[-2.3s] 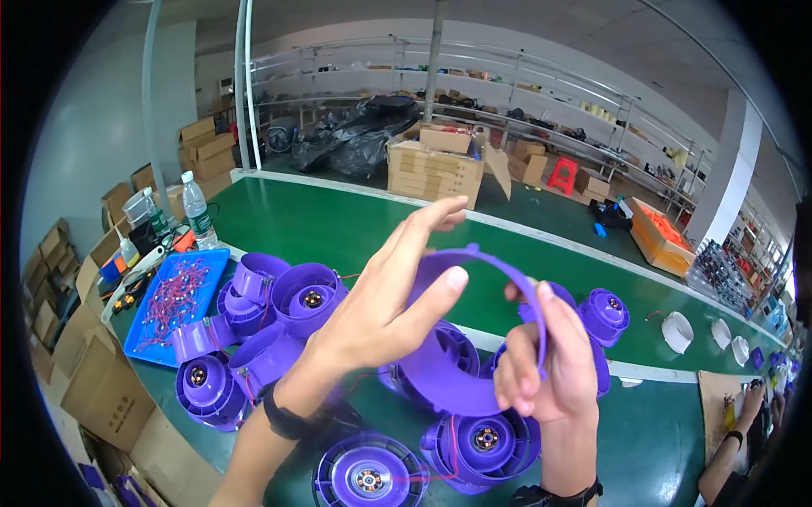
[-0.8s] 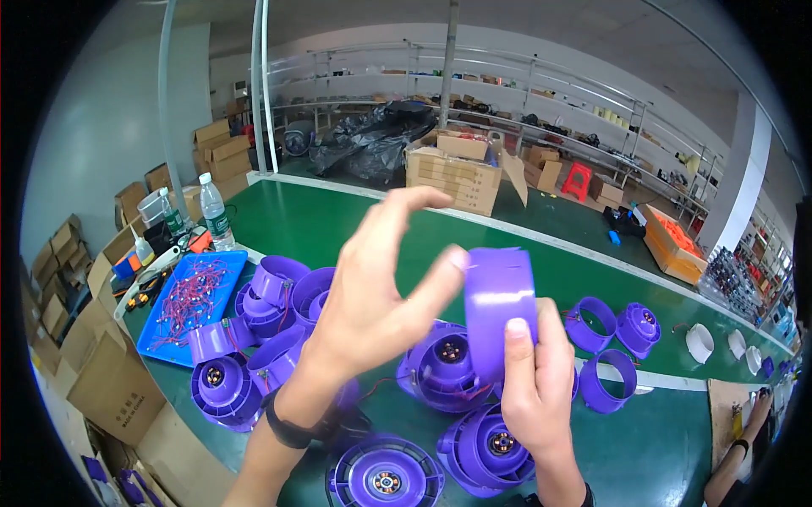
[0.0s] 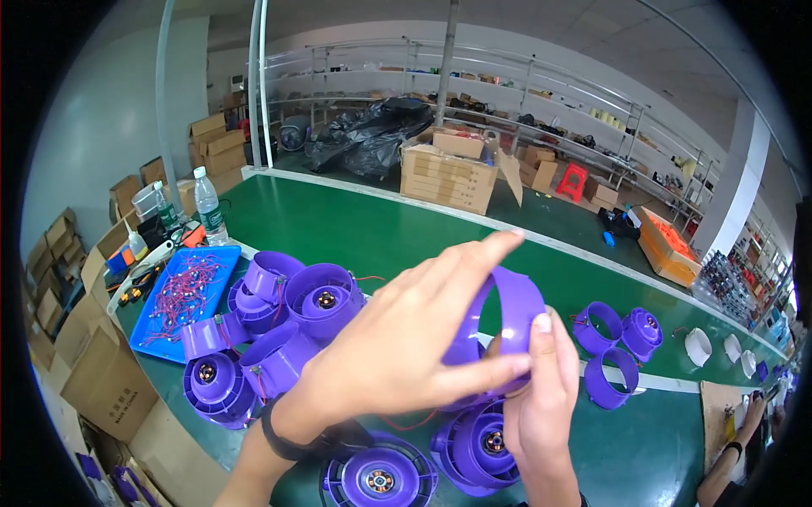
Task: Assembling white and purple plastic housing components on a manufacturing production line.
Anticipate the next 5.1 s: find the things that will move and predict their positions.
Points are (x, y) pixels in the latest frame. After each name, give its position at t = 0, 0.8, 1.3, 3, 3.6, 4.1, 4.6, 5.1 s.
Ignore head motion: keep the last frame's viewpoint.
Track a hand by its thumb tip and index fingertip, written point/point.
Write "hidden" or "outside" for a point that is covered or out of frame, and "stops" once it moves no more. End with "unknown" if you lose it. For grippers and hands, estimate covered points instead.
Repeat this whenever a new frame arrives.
purple plastic ring with wire: (497, 330) (557, 311) (525, 302) (544, 323) stops
purple motor housing: (378, 477) (378, 477) (378, 477) (378, 477) (368, 483) (374, 476) (703, 353) (619, 334)
left hand: (510, 361)/(505, 235) (467, 295)/(493, 275) (442, 287)/(463, 283) (419, 261)/(436, 257) (461, 279)/(436, 279) (425, 262)/(443, 259) (325, 200)/(346, 173) (360, 215)/(377, 207)
right hand: (538, 315)/(508, 306) (551, 325)/(549, 328) (512, 325)/(513, 315) (574, 406)/(567, 389) outside/(363, 466) (362, 505)/(354, 444) (723, 343)/(719, 303) (609, 323)/(632, 300)

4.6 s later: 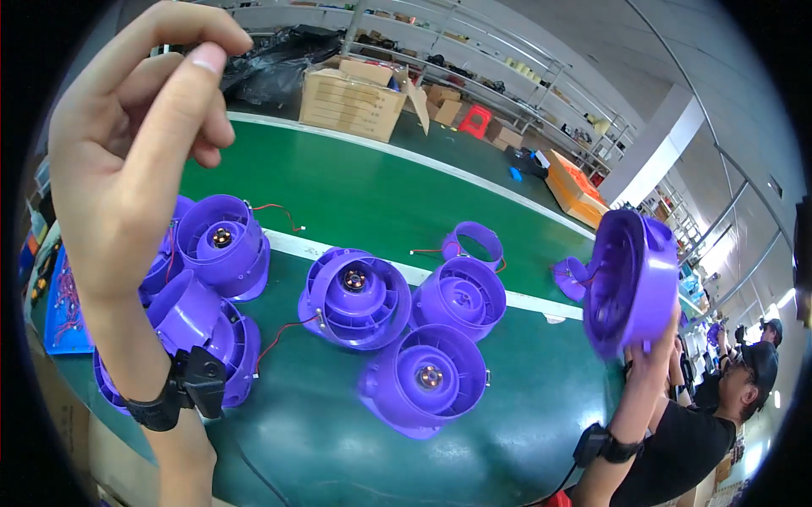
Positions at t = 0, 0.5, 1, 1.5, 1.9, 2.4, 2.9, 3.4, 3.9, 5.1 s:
purple plastic ring with wire: (472, 247) (472, 247) (472, 247) (275, 209) (341, 211) (430, 219) (511, 228) stops
purple motor housing: (631, 284) (528, 263) (509, 259) (523, 266) (535, 272) stops
purple plastic ring with wire: (431, 373) (431, 373) (431, 373) (431, 373) (431, 373) (431, 373) (434, 371) (484, 368) (504, 330) (588, 270)
purple motor housing: (419, 389) (419, 389) (419, 389) (419, 389) (419, 389) (419, 389) (428, 386) (480, 413) (451, 403) (498, 402)
left hand: (214, 63)/(249, 37) (257, 94)/(279, 87) (276, 98)/(301, 90) (264, 96)/(280, 90) (272, 105)/(286, 102) (323, 164)/(337, 160) (430, 427)/(458, 405) (532, 354)/(538, 346) (532, 276)/(536, 235) (482, 440)/(498, 319)
right hand: (655, 276)/(644, 239) (517, 252)/(539, 231) (511, 239)/(531, 220) (361, 216)/(356, 205) (350, 223)/(348, 220) (431, 229)/(418, 215) (536, 309)/(515, 272) (521, 390)/(495, 333) (535, 387)/(520, 388) (660, 262)/(595, 211)

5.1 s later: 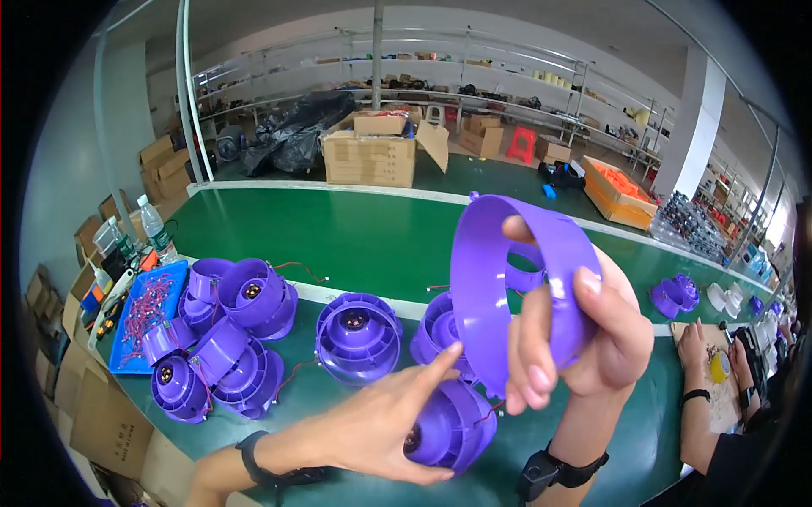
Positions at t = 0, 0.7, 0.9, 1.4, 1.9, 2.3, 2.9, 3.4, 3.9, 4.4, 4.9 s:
purple plastic ring with wire: (523, 289) (580, 248) (598, 251) (584, 263) (579, 250) (520, 266) (534, 277) (612, 256) (523, 287) (487, 295) (524, 274)
purple motor housing: (444, 428) (455, 429) (447, 424) (427, 454) (388, 462) (386, 426) (397, 426) (397, 425) hidden hidden hidden
left hand: (450, 467)/(460, 348) (433, 486)/(439, 389) (432, 483)/(440, 388) (392, 487)/(438, 395) (332, 419)/(384, 431) (309, 385)/(381, 380) (321, 395)/(394, 386) (323, 399)/(398, 387) unknown
right hand: (593, 265)/(501, 222) (675, 231)/(626, 163) (706, 263)/(668, 174) (669, 260)/(622, 186) (601, 210)/(583, 201) (420, 393)/(441, 264) (479, 341)/(469, 303) (539, 266)/(554, 220) (432, 386)/(431, 311) (425, 388)/(428, 346) (473, 334)/(464, 305)

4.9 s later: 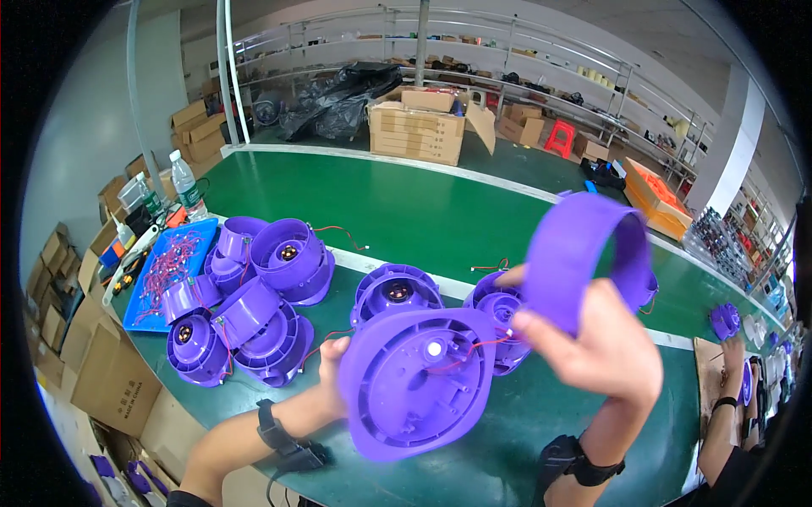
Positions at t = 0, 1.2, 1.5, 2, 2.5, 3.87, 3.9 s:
purple plastic ring with wire: (586, 264) (538, 223) (521, 255) (589, 208) (487, 244) hidden hidden
purple motor housing: hidden (458, 451) (462, 449) (458, 449) (449, 454) (523, 267) (523, 270)
right hand: (533, 318)/(525, 287) (519, 283)/(513, 256) (592, 244)/(568, 250) (652, 229)/(630, 210) (504, 258)/(500, 244) (521, 399)/(584, 206) (520, 399)/(581, 206)

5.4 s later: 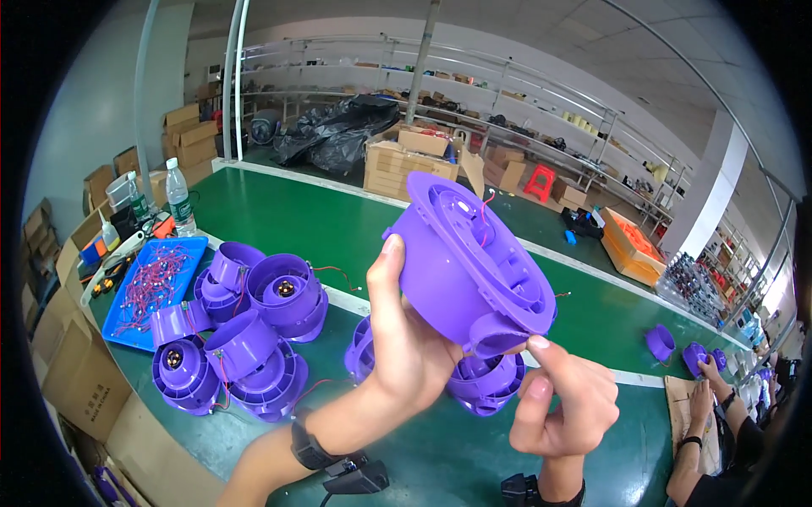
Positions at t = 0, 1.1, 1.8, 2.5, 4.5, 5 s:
purple motor housing: (472, 266) (705, 337) (614, 341) (602, 335) stops
purple plastic ring with wire: (482, 363) (482, 363) (482, 363) (482, 363) (571, 350) (517, 372)
left hand: (381, 234)/(463, 223) (488, 345)/(483, 228) (476, 313)/(482, 246) (486, 335)/(493, 310) (499, 384)/(529, 312) (531, 364)/(526, 282)
right hand: (537, 373)/(530, 338) (564, 304)/(537, 308) (615, 354)/(615, 346) (506, 336)/(516, 319) (568, 363)/(591, 323) (544, 343)/(535, 315)

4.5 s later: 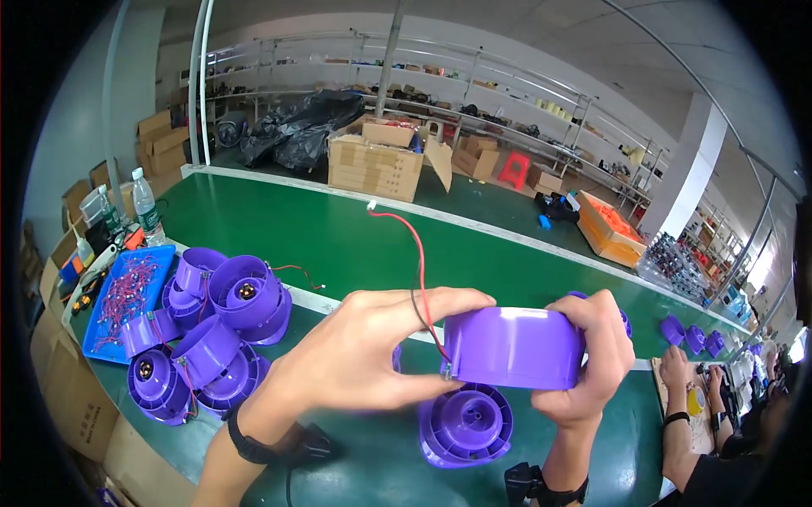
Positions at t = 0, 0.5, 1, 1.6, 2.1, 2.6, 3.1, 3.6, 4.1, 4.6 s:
purple plastic ring with wire: (514, 347) (446, 375) (455, 362) (387, 328) (428, 316) (513, 309) (479, 300) stops
purple vaned housing: (466, 425) (466, 425) (466, 425) (466, 425) (466, 425) (466, 425) (466, 420) (470, 388) (557, 309) (503, 305)
left hand: (455, 381)/(481, 301) (480, 361)/(475, 268) (472, 447)/(499, 285) (397, 252)/(447, 246) (406, 245)/(430, 231) (406, 291)/(411, 244) (427, 312)/(438, 269) (427, 317)/(438, 279) (428, 321)/(447, 288) (430, 319)/(448, 288)
right hand: (533, 355)/(555, 310) (507, 333)/(495, 303) (476, 347)/(466, 310) (481, 335)/(458, 321) (501, 316)/(479, 304) (513, 321)/(519, 316) (476, 379)/(469, 366) (498, 359)/(485, 355) (575, 324)/(575, 318) (532, 315)/(536, 306)

